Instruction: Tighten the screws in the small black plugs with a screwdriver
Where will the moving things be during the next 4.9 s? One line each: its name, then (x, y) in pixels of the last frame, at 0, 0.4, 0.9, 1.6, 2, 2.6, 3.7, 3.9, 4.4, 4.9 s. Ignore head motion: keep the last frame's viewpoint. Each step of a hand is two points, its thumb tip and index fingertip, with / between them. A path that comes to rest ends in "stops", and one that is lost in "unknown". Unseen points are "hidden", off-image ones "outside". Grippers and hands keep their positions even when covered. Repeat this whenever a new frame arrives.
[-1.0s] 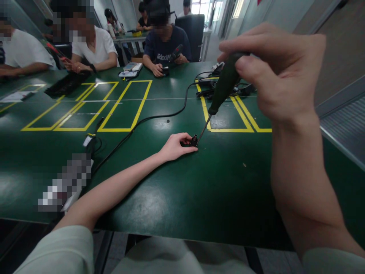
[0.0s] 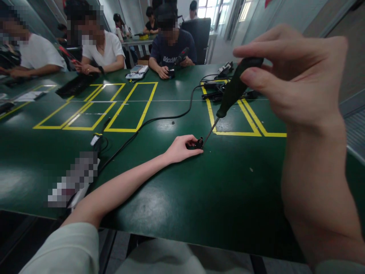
screwdriver with dark green handle: (226, 104) (228, 103) (230, 102) (249, 98) (239, 107) (238, 99) (228, 103) (226, 103) stops
left hand: (203, 152)/(198, 147) (203, 152)/(198, 147) (203, 152)/(198, 147) (203, 150)/(198, 148) (198, 155)/(198, 138) (202, 159)/(198, 139) (200, 154)/(199, 146) stops
right hand: (238, 73)/(238, 50) (238, 73)/(240, 45) (239, 75)/(238, 41) (262, 57)/(258, 32) (238, 76)/(230, 62) (256, 62)/(244, 39) (242, 71)/(221, 55) (231, 75)/(217, 58) (223, 84)/(213, 62) (231, 82)/(216, 64)

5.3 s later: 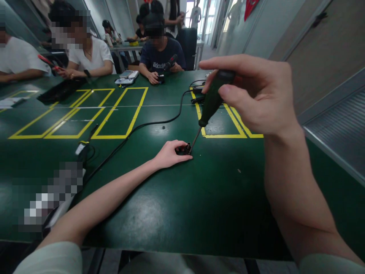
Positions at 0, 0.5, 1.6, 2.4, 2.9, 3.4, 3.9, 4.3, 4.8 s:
right hand: (212, 90)/(196, 68) (209, 94)/(195, 68) (203, 93)/(207, 89) (209, 92)/(211, 88) (207, 98)/(209, 92) (204, 96)/(210, 92) (202, 94)/(211, 90) (198, 100)/(212, 91) (202, 99)/(212, 95)

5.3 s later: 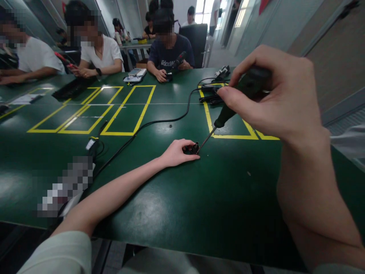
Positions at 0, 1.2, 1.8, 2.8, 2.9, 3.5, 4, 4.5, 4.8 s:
screwdriver with dark green handle: (225, 114) (225, 117) (239, 122) (223, 114) (223, 114) (216, 110) (219, 111) stops
left hand: (200, 158)/(196, 151) (200, 156)/(196, 151) (196, 162)/(199, 143) (197, 157)/(194, 150) stops
right hand: (216, 93)/(231, 89) (211, 98)/(228, 94) (224, 93)/(239, 100) (219, 84)/(232, 91) (219, 84)/(232, 90) (210, 92)/(223, 79) (215, 89)/(219, 86) (214, 93)/(224, 92) (222, 95)/(223, 84)

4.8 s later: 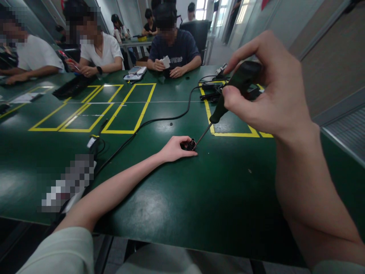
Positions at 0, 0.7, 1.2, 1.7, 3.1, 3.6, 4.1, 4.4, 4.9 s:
right hand: (223, 92)/(224, 81) (212, 90)/(225, 87) (210, 92)/(229, 86) (221, 99)/(225, 82) (223, 95)/(224, 84) (221, 94)/(219, 76) (220, 95)/(219, 85) (217, 92)/(223, 83) (218, 92)/(223, 83)

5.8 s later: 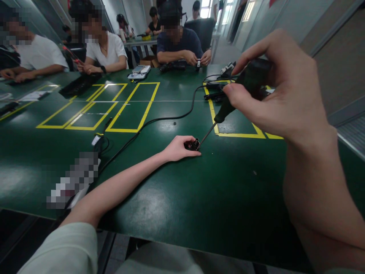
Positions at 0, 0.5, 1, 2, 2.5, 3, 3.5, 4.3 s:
screwdriver with dark green handle: (225, 110) (224, 110) (245, 107) (207, 163) stops
small black plug housing: (192, 145) (192, 145) (191, 145) (191, 145) (188, 143) (187, 131) (178, 145) (177, 146)
left hand: (201, 155)/(199, 148) (202, 155)/(199, 148) (201, 153)/(198, 148) (200, 155)/(201, 144) (195, 148)/(196, 144) (191, 137)/(191, 132) (181, 153)/(184, 147) (182, 158)/(182, 136)
right hand: (223, 89)/(234, 79) (227, 94)/(231, 80) (246, 85)/(249, 71) (190, 130)/(194, 129) stops

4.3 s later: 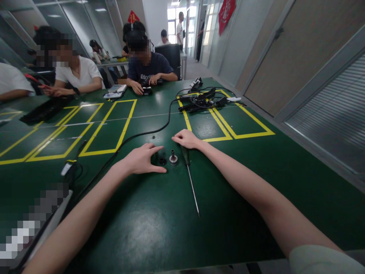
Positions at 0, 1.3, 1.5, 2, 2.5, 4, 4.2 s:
small black plug housing: (159, 161) (113, 139) (111, 140) (105, 140) hidden hidden hidden
round metal insert with black stem: (173, 158) (117, 134) (115, 137) (113, 138) (117, 137) stops
left hand: (166, 172)/(163, 149) (125, 137)/(119, 138) (121, 138)/(114, 140) (115, 144)/(110, 143) (105, 135)/(100, 135) unknown

